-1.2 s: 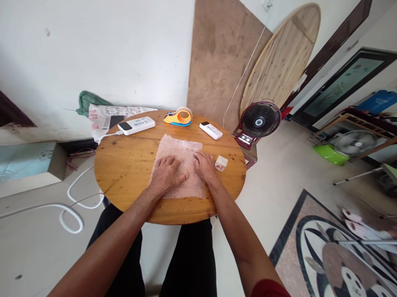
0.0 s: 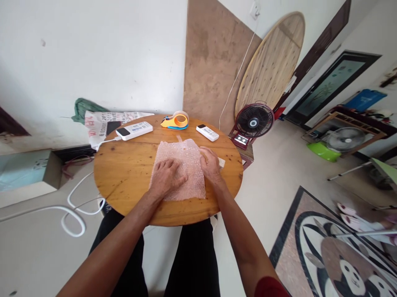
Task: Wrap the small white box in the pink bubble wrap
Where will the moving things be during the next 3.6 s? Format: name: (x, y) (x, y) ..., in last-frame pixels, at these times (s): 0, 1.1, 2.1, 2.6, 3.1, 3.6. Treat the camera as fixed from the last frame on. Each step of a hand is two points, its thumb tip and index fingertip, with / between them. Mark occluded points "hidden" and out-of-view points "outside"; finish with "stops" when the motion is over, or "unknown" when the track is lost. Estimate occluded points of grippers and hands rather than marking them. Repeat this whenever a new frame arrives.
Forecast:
small white box: (221, 163) (169, 173) (183, 166) stops
pink bubble wrap sheet: (180, 169) (172, 167) (179, 172) stops
left hand: (185, 176)/(181, 165) (183, 175)/(182, 164) (171, 167)/(172, 157) stops
right hand: (203, 157)/(198, 150) (165, 178)/(164, 168) (184, 173)/(183, 161) (184, 165)/(183, 158) (182, 173)/(181, 160) (181, 174)/(181, 161)

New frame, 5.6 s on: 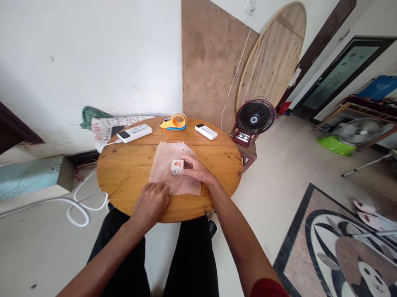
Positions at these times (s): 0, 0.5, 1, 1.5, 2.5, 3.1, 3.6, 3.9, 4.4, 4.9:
pink bubble wrap sheet: (176, 169) (179, 159) (177, 160) (176, 160) (176, 161) (175, 161) (172, 160) stops
left hand: (164, 193)/(166, 196) (167, 161)/(168, 163) (173, 164)/(169, 165) (176, 161)/(173, 164) (177, 161)/(172, 161) (177, 161)/(174, 160) (178, 161)/(175, 159) (168, 163)/(163, 162) (162, 166)/(152, 166) (164, 165)/(157, 169)
right hand: (181, 173)/(179, 158) (195, 153)/(186, 151) (185, 163)/(186, 164) (186, 160)/(189, 161) (188, 162)/(190, 163) (189, 161)/(187, 156) (178, 168)/(175, 166) (178, 168)/(176, 166) (178, 169)/(177, 167) (177, 169)/(174, 166)

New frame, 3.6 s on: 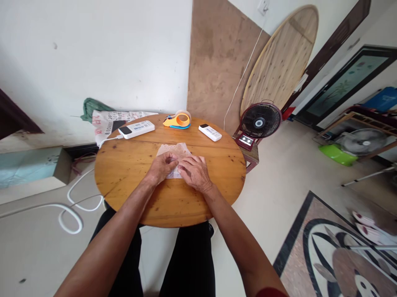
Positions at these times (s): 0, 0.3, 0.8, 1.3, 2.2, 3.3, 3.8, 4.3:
pink bubble wrap sheet: (175, 161) (173, 163) (172, 162) (173, 162) (182, 158) (183, 160) (182, 160) (179, 158)
left hand: (181, 162)/(177, 160) (170, 164)/(165, 162) (164, 166)/(153, 165) (166, 165)/(158, 169) (181, 170)/(184, 170) stops
right hand: (180, 170)/(178, 167) (180, 170)/(179, 167) (180, 171)/(179, 169) (179, 171)/(176, 167) (185, 170)/(182, 159) (195, 169)/(198, 174) (192, 163)/(195, 169) (185, 159)/(188, 166)

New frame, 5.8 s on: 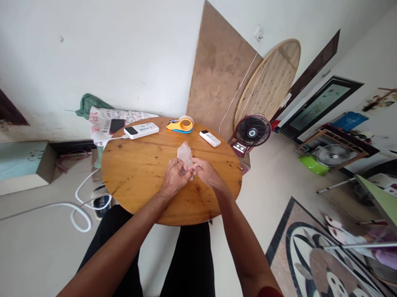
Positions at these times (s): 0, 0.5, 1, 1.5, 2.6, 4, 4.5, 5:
pink bubble wrap sheet: (185, 159) (186, 160) (186, 159) (186, 159) (186, 159) (187, 156) (185, 162) (184, 169)
left hand: (191, 170)/(186, 171) (188, 171)/(186, 171) (187, 173)/(187, 171) (188, 172)/(188, 171) (189, 172)/(192, 164) (189, 171)/(190, 164) (187, 171)/(184, 165) (186, 171)/(181, 162)
right hand: (196, 169)/(186, 163) (196, 161)/(193, 160) (194, 152)/(194, 156) (189, 149)/(189, 155) (187, 155)/(190, 154) (188, 151)/(192, 151) (188, 158)/(191, 159) (187, 168)/(187, 168)

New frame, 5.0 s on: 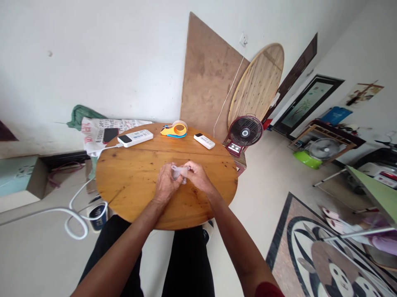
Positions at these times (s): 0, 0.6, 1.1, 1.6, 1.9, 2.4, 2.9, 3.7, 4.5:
left hand: (181, 174)/(177, 166) (180, 175)/(177, 171) (175, 180)/(177, 172) (173, 184)/(176, 169) (175, 183)/(177, 174) (180, 168)/(176, 167) (179, 166)/(176, 164) (182, 171)/(179, 169) (182, 170)/(178, 169)
right hand: (182, 171)/(182, 171) (182, 175)/(182, 175) (183, 180)/(181, 178) (183, 183)/(180, 179) (184, 181)/(180, 179) (180, 166)/(179, 165) (178, 176)/(178, 166) (181, 173)/(177, 169) (181, 172)/(179, 174)

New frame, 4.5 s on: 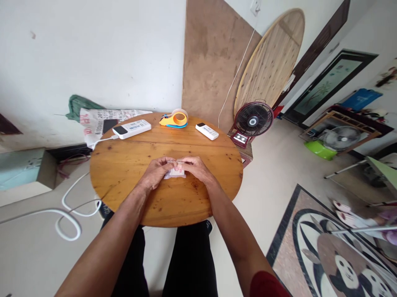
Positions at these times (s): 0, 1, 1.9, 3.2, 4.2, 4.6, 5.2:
left hand: (179, 164)/(176, 163) (179, 165)/(178, 163) (180, 164)/(178, 163) (176, 160)/(177, 160) (175, 161)/(174, 155) stops
right hand: (178, 166)/(177, 168) (177, 165)/(179, 164) (180, 160)/(178, 160) (179, 165)/(176, 167) (181, 160)/(180, 153) stops

